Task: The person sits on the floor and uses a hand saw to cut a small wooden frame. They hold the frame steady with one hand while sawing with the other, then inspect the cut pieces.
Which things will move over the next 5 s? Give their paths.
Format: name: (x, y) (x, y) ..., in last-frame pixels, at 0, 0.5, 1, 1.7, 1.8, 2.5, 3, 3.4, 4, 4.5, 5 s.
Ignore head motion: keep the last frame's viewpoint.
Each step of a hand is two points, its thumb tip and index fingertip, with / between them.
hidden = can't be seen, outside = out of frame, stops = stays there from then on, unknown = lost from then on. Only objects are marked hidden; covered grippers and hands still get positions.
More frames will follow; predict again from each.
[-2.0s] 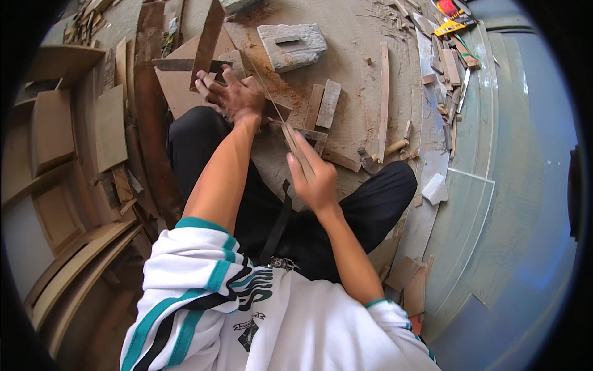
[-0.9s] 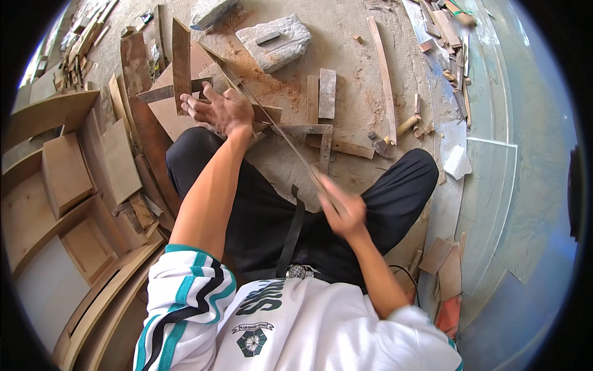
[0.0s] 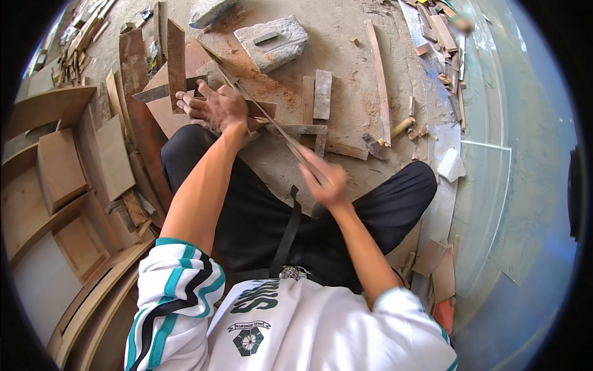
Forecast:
hand saw with wooden handle: (274, 123) (257, 109) (268, 122) (246, 112) (266, 141) (289, 167) (300, 175) (304, 174) (286, 150) stops
right hand: (305, 175)/(307, 156) (288, 155)/(286, 132) (309, 176)/(309, 151) (276, 143)/(276, 116) (296, 184)/(295, 150) (316, 226)/(319, 195) (325, 222)/(325, 192) (329, 222)/(330, 196) (314, 197)/(312, 170) (311, 196)/(311, 167) (312, 193)/(310, 163)

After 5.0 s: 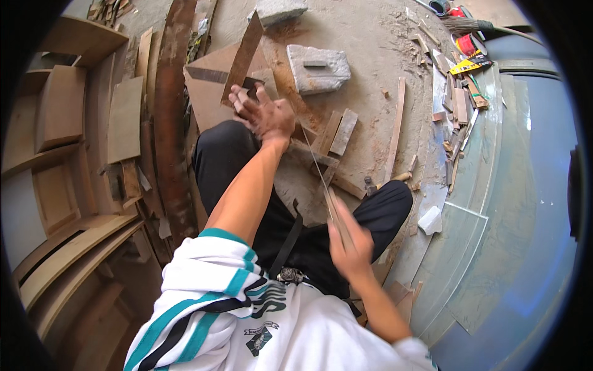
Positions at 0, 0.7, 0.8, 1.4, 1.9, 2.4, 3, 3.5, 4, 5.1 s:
hand saw with wooden handle: (322, 176) (300, 128) (319, 174) (335, 209) (337, 207) (335, 200) (312, 152) (311, 146) (320, 172) (308, 127)
right hand: (336, 220)/(343, 195) (316, 172)/(321, 152) (331, 222)/(338, 199) (345, 253)/(352, 229) (347, 251)/(353, 228) (346, 247)/(353, 224) (331, 201)/(336, 179) (333, 196)/(336, 174) (332, 221)/(338, 200) (329, 170)/(329, 150)

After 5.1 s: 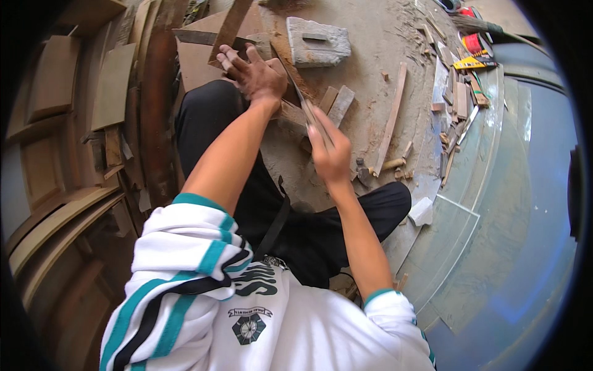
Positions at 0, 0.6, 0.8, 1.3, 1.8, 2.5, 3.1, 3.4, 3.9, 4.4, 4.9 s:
hand saw with wooden handle: (298, 93) (295, 93) (327, 169) (323, 165) (319, 159) (293, 84) (294, 101) (301, 100) (302, 99) (293, 82) (300, 95)
right hand: (319, 140)/(320, 119) (315, 140)/(319, 121) (343, 223)/(349, 198) (335, 216)/(341, 194) (331, 206)/(336, 186) (313, 137)/(319, 119) (316, 140)/(319, 119) (329, 143)/(329, 123) (327, 135)/(327, 116) (316, 125)/(318, 107) (322, 140)/(323, 119)

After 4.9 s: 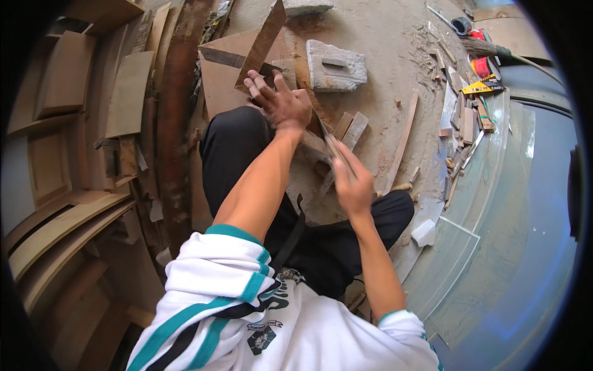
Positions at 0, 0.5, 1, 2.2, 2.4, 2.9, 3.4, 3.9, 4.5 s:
hand saw with wooden handle: (324, 128) (322, 126) (318, 116) (334, 185) (323, 134) (317, 125) (354, 156) (356, 168) (358, 179)
crossed wooden frame: (257, 70) (263, 69) (261, 70) (253, 74) (260, 73) (264, 73) (270, 83) (283, 97) (289, 109)
left hand: (294, 94)/(274, 74) (293, 91)/(273, 71) (293, 90)/(273, 70) (287, 91)/(269, 73) (292, 90)/(273, 71) (289, 88)/(269, 71) (283, 80)/(265, 66) (316, 90)/(301, 90) (302, 123)/(296, 120)
right hand: (342, 172)/(344, 152) (336, 176)/(339, 155) (334, 155)/(335, 139) (346, 234)/(350, 215) (338, 183)/(341, 165) (329, 171)/(333, 154) (352, 205)/(362, 190) (344, 204)/(352, 191) (345, 216)/(353, 200)

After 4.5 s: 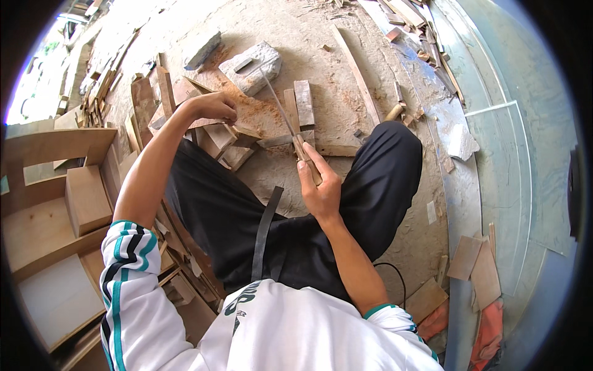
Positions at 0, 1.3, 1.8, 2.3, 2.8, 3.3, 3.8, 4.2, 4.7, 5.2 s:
hand saw with wooden handle: (287, 121) (291, 114) (287, 116) (272, 120) (259, 124) (259, 119) (277, 77) (307, 99) (326, 121) (329, 128)
crossed wooden frame: (181, 113) (182, 113) (179, 115) (174, 118) (124, 109) (134, 129) (168, 118) (170, 130) (176, 129) (180, 136)
left hand: (235, 119)/(233, 121) (277, 157)/(289, 142) (243, 125)/(241, 121) (245, 129)/(241, 121) (135, 90)/(132, 89) (73, 164)/(81, 146) (108, 160)/(115, 140) (121, 155)/(133, 141) (147, 124)/(146, 123) (156, 117)/(155, 115)

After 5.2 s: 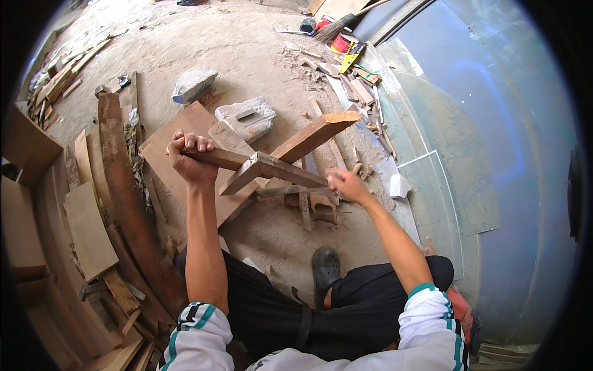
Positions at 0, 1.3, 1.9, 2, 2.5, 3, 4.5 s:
crossed wooden frame: (264, 165) (234, 167) (252, 161) (252, 158) (290, 132) (327, 138) (256, 248)
left hand: (183, 138)/(182, 135) (182, 138)/(183, 132) (178, 141)/(193, 136) (171, 145)/(191, 138) (163, 138)/(194, 116) (231, 140)/(241, 132) (218, 272)/(224, 274)
right hand: (334, 179)/(331, 172) (338, 107)/(336, 96) (339, 119)/(342, 116) (332, 118)/(337, 115) (342, 81)/(332, 83) (351, 81)/(339, 85) (291, 234)/(278, 222)

